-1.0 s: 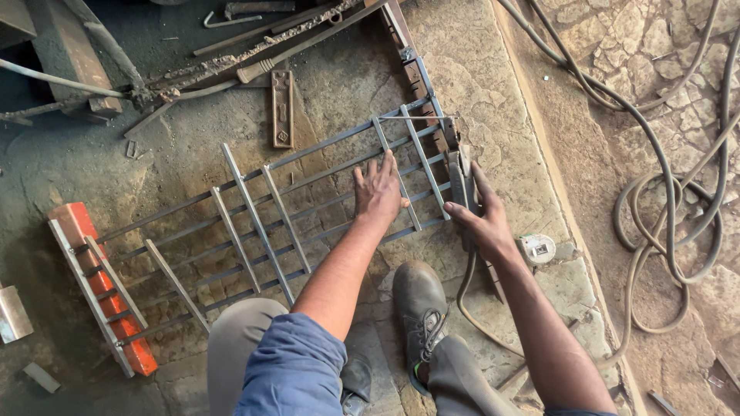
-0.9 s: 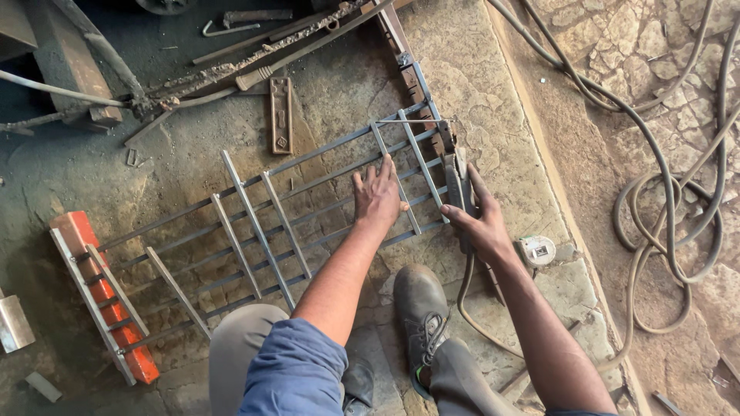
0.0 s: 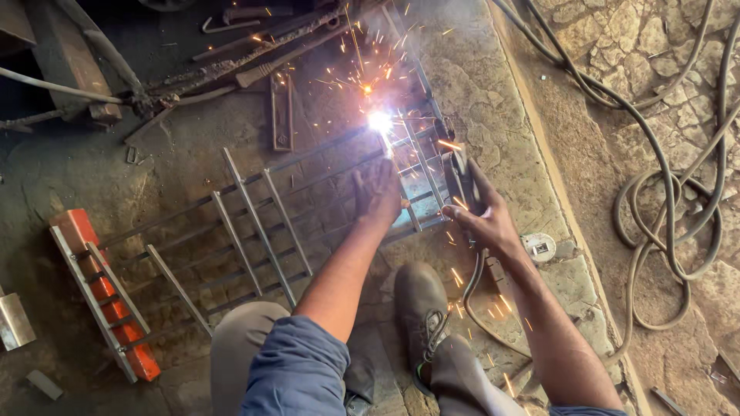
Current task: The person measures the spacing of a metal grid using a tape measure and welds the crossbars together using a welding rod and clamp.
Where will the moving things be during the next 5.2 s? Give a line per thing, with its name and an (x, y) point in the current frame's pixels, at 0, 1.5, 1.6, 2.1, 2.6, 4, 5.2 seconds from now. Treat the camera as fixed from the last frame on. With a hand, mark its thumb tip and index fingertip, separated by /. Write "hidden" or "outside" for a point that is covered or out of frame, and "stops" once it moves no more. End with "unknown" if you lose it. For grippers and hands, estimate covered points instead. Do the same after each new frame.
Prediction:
black welding electrode holder with rod: (461, 185) (496, 274) (462, 298) (416, 313) (415, 307) (418, 301) (542, 280)
left hand: (399, 193)/(391, 158) (401, 188)/(384, 141) (400, 187)/(380, 139) (399, 189)/(381, 141) (390, 166)/(384, 143) (393, 165)/(392, 144) (402, 185)/(387, 139)
right hand: (446, 210)/(476, 159) (490, 313)/(512, 251) (466, 333)/(472, 270) (431, 342)/(419, 291) (419, 334)/(414, 288) (422, 331)/(427, 280) (520, 308)/(562, 279)

